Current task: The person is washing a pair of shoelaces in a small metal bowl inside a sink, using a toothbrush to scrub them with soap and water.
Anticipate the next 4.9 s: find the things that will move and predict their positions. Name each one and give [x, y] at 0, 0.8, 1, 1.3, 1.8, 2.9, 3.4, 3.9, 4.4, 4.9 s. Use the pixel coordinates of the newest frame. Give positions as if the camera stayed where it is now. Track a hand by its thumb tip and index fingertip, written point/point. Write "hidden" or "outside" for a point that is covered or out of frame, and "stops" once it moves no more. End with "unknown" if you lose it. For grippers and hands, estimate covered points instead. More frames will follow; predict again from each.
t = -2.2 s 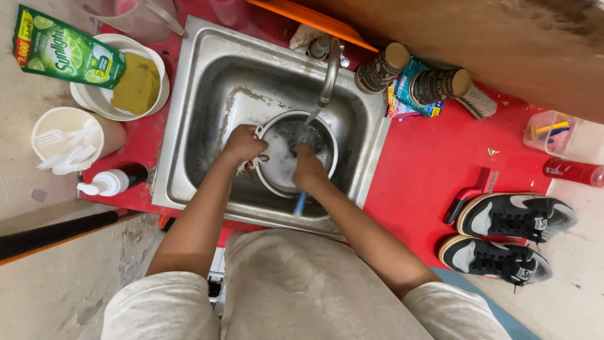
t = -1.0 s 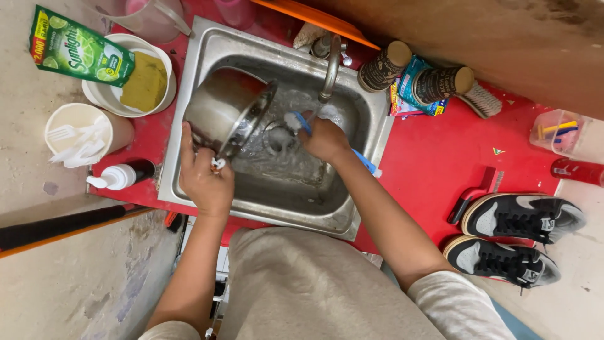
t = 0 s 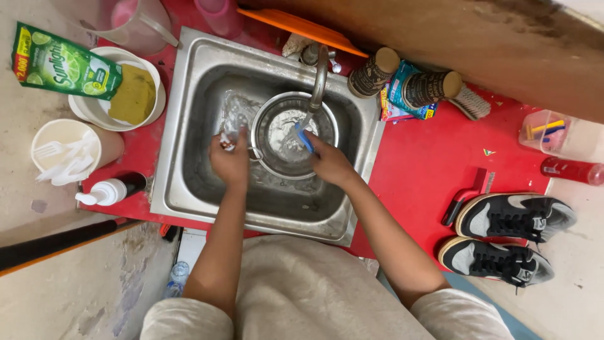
bunch of white shoelaces: [229, 143] [288, 136] [294, 137] [293, 139] [302, 144] [305, 139] [297, 137] [301, 142] [298, 134] [302, 140]
left hand: [246, 130]/[233, 141] [285, 122]/[294, 124] [291, 123]/[298, 125] [294, 124]/[299, 125] [293, 120]/[303, 126] [296, 125]/[303, 128] [294, 129]/[301, 129] [300, 122]/[307, 126] [291, 99]/[305, 115] [294, 114]/[308, 129]
right hand: [313, 160]/[304, 133] [308, 157]/[297, 140] [308, 142]/[299, 132] [314, 158]/[304, 147] [315, 125]/[314, 116] [316, 139]/[309, 121] [308, 143]/[303, 128] [311, 131]/[317, 129] [294, 139]/[299, 119] [308, 136]/[302, 129]

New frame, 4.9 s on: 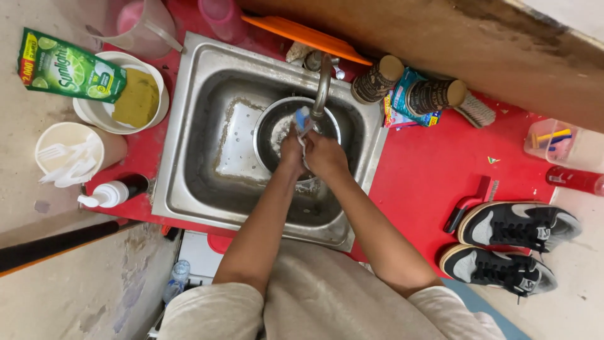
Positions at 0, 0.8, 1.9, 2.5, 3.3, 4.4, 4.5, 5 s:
bunch of white shoelaces: [303, 144] [293, 136] [290, 147] [297, 138] [304, 143] [323, 140] [332, 132] [338, 131]
blue scrubbing brush: [314, 151] [327, 159] [344, 233] [391, 241] [409, 218] stops
left hand: [295, 118]/[309, 134] [302, 123]/[299, 129] [284, 117]/[287, 134] [307, 125]/[297, 125] [305, 117]/[308, 128] [329, 166]/[323, 167] [350, 168]/[339, 170] [344, 157]/[344, 160]
right hand: [308, 142]/[303, 135] [322, 147]/[323, 130] [317, 169]/[316, 148] [352, 186]/[347, 171] [362, 191]/[378, 157] [304, 123]/[308, 124] [313, 119]/[317, 119] [322, 111]/[323, 119]

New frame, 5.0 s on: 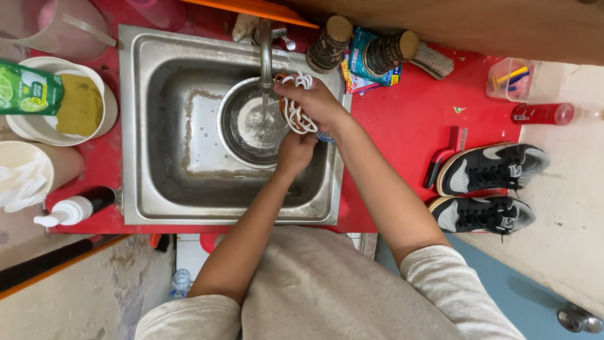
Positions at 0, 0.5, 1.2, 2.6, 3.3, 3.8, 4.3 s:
bunch of white shoelaces: [296, 105] [294, 105] [263, 111] [268, 122] [264, 104] [272, 104] [259, 110]
left hand: [312, 133]/[314, 136] [278, 139]/[273, 145] [286, 133]/[277, 116] [280, 142]/[266, 112] [279, 95]/[276, 94] [279, 130]/[266, 96] [282, 115]/[275, 108]
right hand: [275, 87]/[279, 95] [275, 87]/[280, 93] [264, 112]/[270, 105] [276, 127]/[273, 117] [279, 137]/[272, 106] [277, 112]/[270, 94] [282, 133]/[278, 105]

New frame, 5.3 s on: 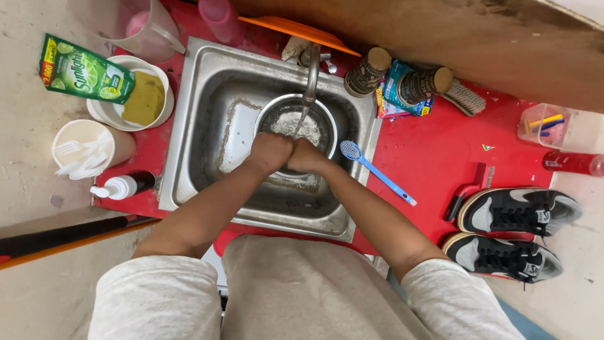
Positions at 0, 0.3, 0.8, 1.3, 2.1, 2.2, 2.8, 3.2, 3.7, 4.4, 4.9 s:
small metal bowl: [295, 134] [295, 134] [287, 142] [243, 146] [309, 131] [307, 131] [296, 144] [298, 143] [240, 135] [283, 142] [289, 139]
bunch of white shoelaces: [288, 153] [258, 133] [259, 124] [282, 116] [243, 137] [240, 139] [235, 132] [236, 134] [253, 120] [209, 142] [218, 139]
left hand: [286, 146]/[284, 149] [255, 131]/[254, 143] [264, 125]/[262, 128] [267, 126]/[266, 127] [272, 145]/[261, 139] [267, 145]/[259, 139] [264, 151]/[260, 135] [264, 153]/[258, 141] [255, 129]/[250, 128] [243, 155]/[230, 146] [254, 146]/[239, 141]
right hand: [286, 161]/[286, 157] [289, 189]/[293, 164] [270, 180]/[277, 182] [243, 188]/[240, 187] [279, 133]/[282, 115] [266, 148]/[266, 128] [304, 145]/[303, 149] [308, 148]/[309, 149] [252, 185]/[254, 187] [297, 198]/[291, 186] [325, 161]/[320, 153]

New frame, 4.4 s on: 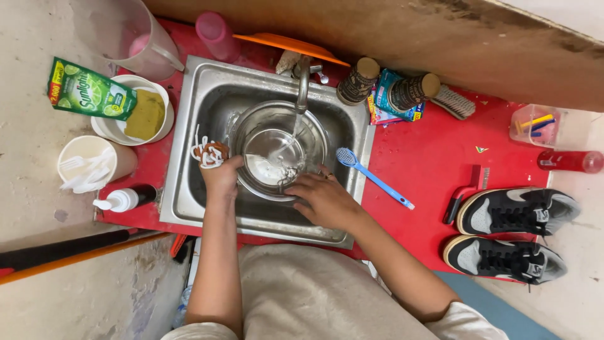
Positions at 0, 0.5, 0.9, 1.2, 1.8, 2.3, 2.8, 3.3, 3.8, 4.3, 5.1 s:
small metal bowl: [279, 151] [286, 149] [288, 143] [289, 144] [295, 144] [296, 141] [297, 141] [298, 140] [296, 140] [299, 140] [304, 142]
bunch of white shoelaces: [209, 154] [217, 150] [219, 149] [218, 152] [222, 151] [220, 148] [222, 148] [223, 150] [223, 151] [226, 151] [229, 150]
left hand: [241, 166]/[229, 157] [252, 157]/[238, 152] [254, 156]/[236, 153] [253, 157]/[235, 152] [257, 158]/[240, 153] [258, 155]/[236, 151] [260, 155]/[239, 151] [259, 156]/[238, 152] [259, 157]/[239, 153] [262, 158]/[244, 153] [265, 156]/[244, 151]
right hand: [295, 205]/[288, 193] [321, 168]/[315, 160] [334, 122]/[334, 103] [323, 92]/[328, 75] [326, 79]/[331, 70] [330, 79]/[330, 81] [329, 81]/[329, 83] [334, 86]/[328, 86] [337, 84]/[330, 82] [329, 89]/[325, 82] [335, 91]/[327, 81]

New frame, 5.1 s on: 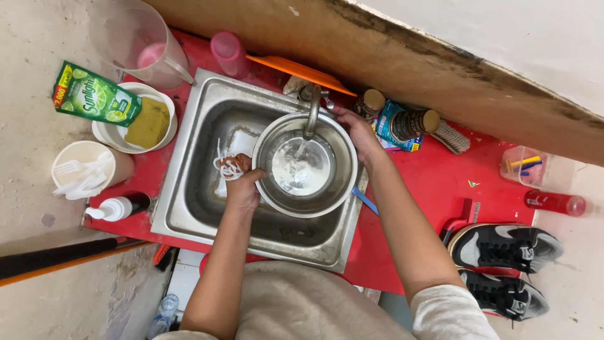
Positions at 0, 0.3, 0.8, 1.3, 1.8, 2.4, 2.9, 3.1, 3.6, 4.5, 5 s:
small metal bowl: [305, 164] [306, 164] [311, 165] [309, 162] [306, 158] [296, 165] [276, 187] [256, 197] [228, 235] [412, 228] [411, 226]
bunch of white shoelaces: [230, 166] [232, 166] [237, 164] [230, 163] [229, 161] [219, 170] [197, 198] [168, 216] [133, 272] [353, 186] [352, 181]
blue scrubbing brush: [369, 203] [369, 203] [369, 203] [369, 203] [369, 203] [369, 203] [377, 207] [386, 206] [350, 227] [435, 271] [431, 264]
left hand: [265, 175]/[245, 169] [266, 175]/[246, 169] [272, 172]/[253, 167] [267, 172]/[247, 165] [265, 170]/[243, 164] [258, 177]/[236, 172] [234, 198]/[210, 194] [213, 213]/[189, 211] [182, 256]/[158, 256] [368, 211]/[363, 197] [375, 197]/[359, 189]
right hand: [339, 118]/[332, 107] [337, 116]/[333, 107] [342, 103]/[329, 109] [339, 108]/[328, 110] [334, 107]/[324, 110] [341, 110]/[331, 102] [374, 212]/[373, 202] [384, 208]/[383, 195] [335, 217]/[335, 214] [418, 273]/[415, 253] [415, 267]/[434, 235]

